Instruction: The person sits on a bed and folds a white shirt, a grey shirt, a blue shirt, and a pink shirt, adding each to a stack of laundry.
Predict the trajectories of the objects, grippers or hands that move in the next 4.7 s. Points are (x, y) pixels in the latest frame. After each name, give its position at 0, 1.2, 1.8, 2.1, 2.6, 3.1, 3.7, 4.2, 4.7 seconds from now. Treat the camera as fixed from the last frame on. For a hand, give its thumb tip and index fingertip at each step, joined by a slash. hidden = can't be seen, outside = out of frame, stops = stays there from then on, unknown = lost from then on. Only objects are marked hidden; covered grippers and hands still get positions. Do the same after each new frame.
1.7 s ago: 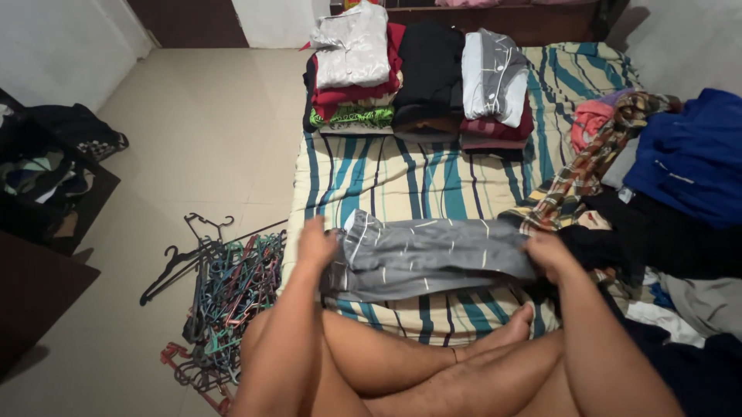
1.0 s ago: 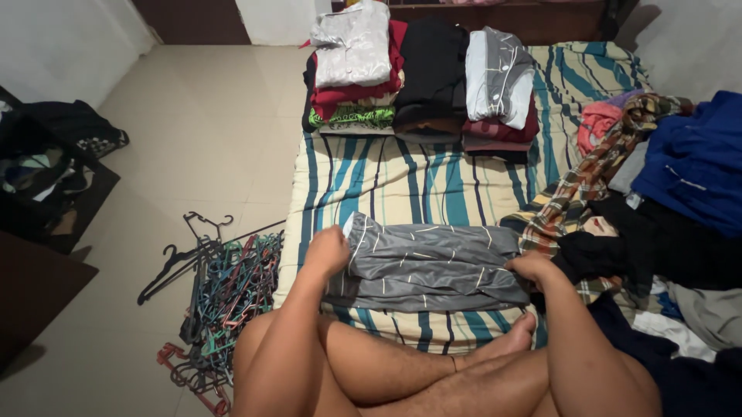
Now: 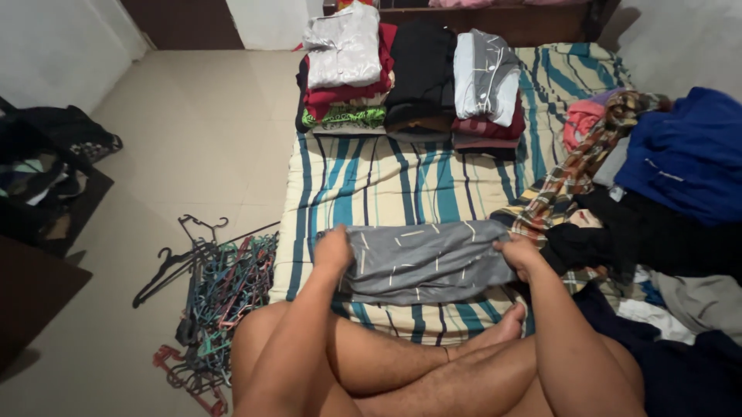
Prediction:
grey garment with white lines: (420, 262) (418, 265) (380, 258) (379, 262) (362, 262) (355, 260) (365, 259) (358, 254) (390, 251)
left hand: (345, 242)/(344, 236) (367, 263)/(365, 248) (318, 218)/(335, 234) (353, 237)/(343, 246) (330, 234)/(312, 228) (325, 220)/(318, 217) (349, 246)/(336, 222) (354, 256)/(303, 233) (366, 236)/(362, 231)
right hand: (492, 242)/(490, 239) (490, 253)/(504, 249) (380, 241)/(383, 235) (401, 262)/(407, 251) (398, 255)/(406, 237) (365, 253)/(369, 232) (382, 252)/(400, 227) (370, 256)/(380, 228) (425, 240)/(429, 230)

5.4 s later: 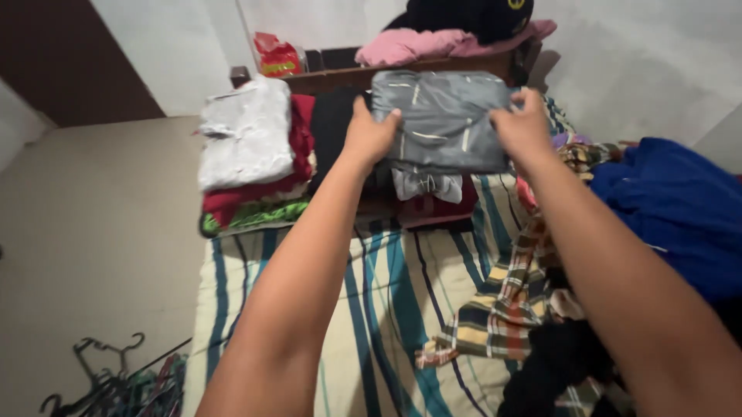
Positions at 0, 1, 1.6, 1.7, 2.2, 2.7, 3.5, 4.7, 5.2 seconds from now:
grey garment with white lines: (443, 122) (418, 139) outside outside outside (533, 150) (501, 169) (506, 199) (506, 199)
royal blue garment: (678, 208) (678, 208) (678, 208) (678, 208) (678, 208) (678, 208) (678, 208) (555, 225) (355, 315)
left hand: (400, 115)/(369, 99) (399, 207)/(402, 205) (367, 384)/(424, 368) (390, 398)/(436, 385) (470, 386)/(486, 395) (504, 154)/(479, 141) (501, 246)/(496, 224) (504, 278)/(490, 254) (275, 368)/(282, 345)
right hand: (489, 116)/(500, 101) (456, 124)/(454, 120) (469, 305)/(460, 304) (462, 332)/(457, 332) (525, 389)/(512, 363) (564, 139)/(558, 133) (514, 198)/(504, 186) (601, 205)/(606, 186) (537, 297)/(542, 278)

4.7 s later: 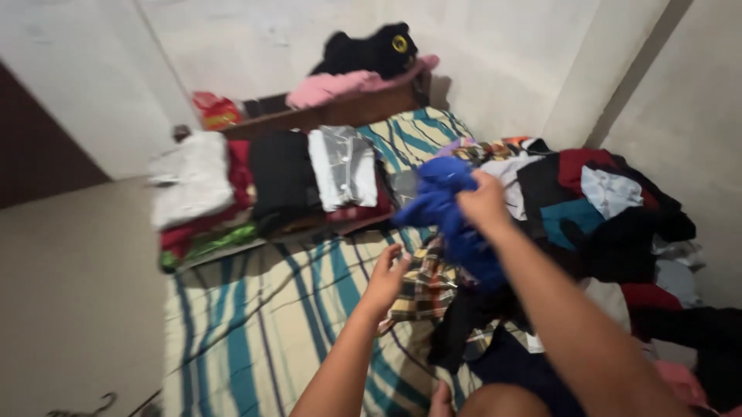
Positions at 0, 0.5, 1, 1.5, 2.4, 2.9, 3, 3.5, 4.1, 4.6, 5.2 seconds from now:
royal blue garment: (452, 214) (305, 321) (325, 368) (337, 353) (321, 331) (285, 258) (272, 238) (283, 324) (287, 273) (285, 315) (286, 293)
left hand: (408, 258)/(399, 243) (235, 374)/(241, 357) (241, 413)/(232, 387) outside/(271, 385) (203, 323)/(198, 312) outside outside (94, 130)/(170, 158) (36, 331)/(86, 254) (16, 348)/(74, 297) (91, 291)/(29, 252)
right hand: (462, 191)/(465, 177) (433, 268)/(437, 254) (381, 315)/(383, 303) (353, 327)/(368, 294) (360, 260)/(354, 245) (367, 81)/(364, 67) (368, 23)/(366, 4) (150, 159)/(165, 156) (314, 91)/(272, 55) (320, 216)/(290, 212) (311, 185)/(292, 175)

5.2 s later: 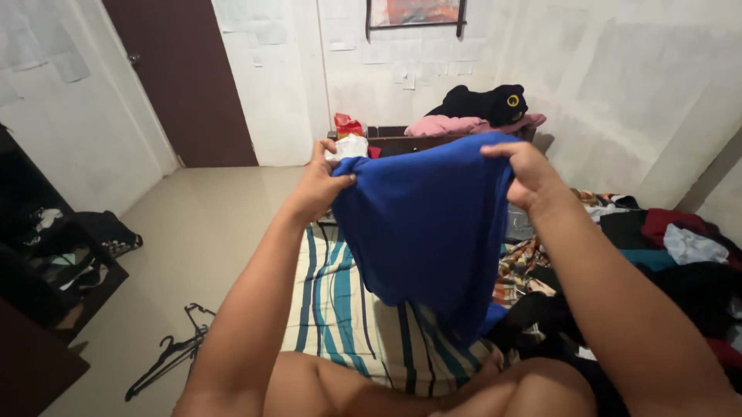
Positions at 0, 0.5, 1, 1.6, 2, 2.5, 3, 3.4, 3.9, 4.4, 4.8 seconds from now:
royal blue garment: (427, 226) (440, 202) (450, 194) (444, 201) (438, 199) (431, 216) (431, 222) (439, 256) (427, 198) (407, 339) (410, 319)
left hand: (355, 177)/(339, 151) (341, 180)/(347, 173) (378, 152)/(384, 146) (351, 92)/(365, 97) (362, 99)/(353, 67) (366, 112)/(350, 76) (393, 146)/(369, 99) (385, 193)/(387, 183) (382, 129)/(381, 121) (358, 391)/(366, 377) (363, 279)/(337, 274)
right hand: (482, 147)/(470, 143) (492, 102)/(475, 104) (497, 92)/(482, 101) (514, 103)/(501, 102) (509, 106)/(509, 76) (500, 115)/(507, 70) (492, 133)/(490, 106) (481, 202)/(478, 189) (487, 138)/(485, 131) (463, 411)/(452, 396) (447, 283)/(473, 283)

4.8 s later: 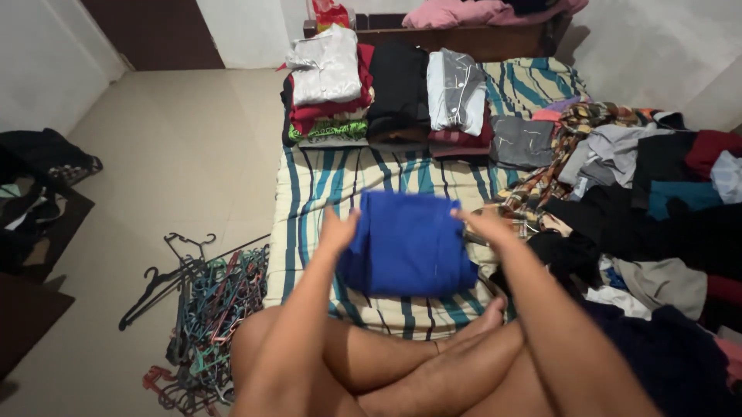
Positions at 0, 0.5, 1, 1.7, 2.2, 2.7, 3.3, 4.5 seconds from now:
royal blue garment: (408, 243) (424, 264) (529, 173) (531, 96) stops
left hand: (357, 210)/(327, 203) (409, 255)/(404, 246) (512, 136)/(519, 122) (505, 83)/(480, 67) (524, 174)/(509, 159) (525, 211)/(521, 203) (647, 258)/(646, 242) outside
right hand: (454, 213)/(482, 209) (455, 259)/(450, 255) (584, 142)/(575, 139) (613, 77)/(609, 83) (524, 169)/(528, 145) (514, 164)/(509, 157) (657, 254)/(669, 239) outside

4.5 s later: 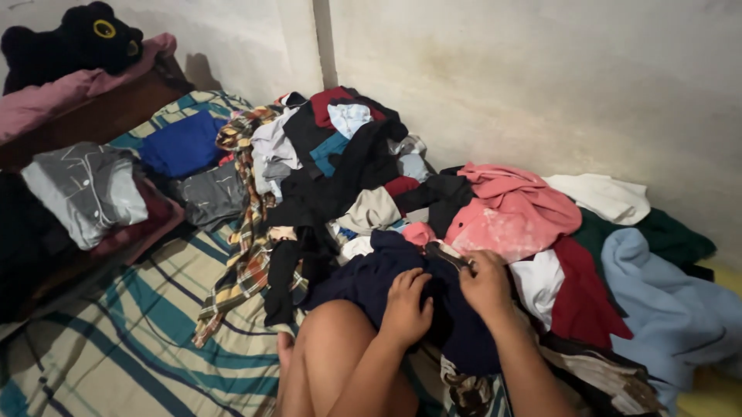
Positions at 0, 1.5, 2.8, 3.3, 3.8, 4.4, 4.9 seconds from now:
pink button-up shirt: (510, 214) (144, 389) (129, 393) (177, 386) (160, 377) (86, 232) (84, 282)
left hand: (429, 302)/(429, 276) outside outside outside outside outside outside
right hand: (464, 268)/(466, 257) outside/(132, 411) (180, 291)/(173, 293) (238, 300)/(234, 287) (219, 338)/(216, 335) (115, 89)/(114, 91) (130, 336)/(122, 341)

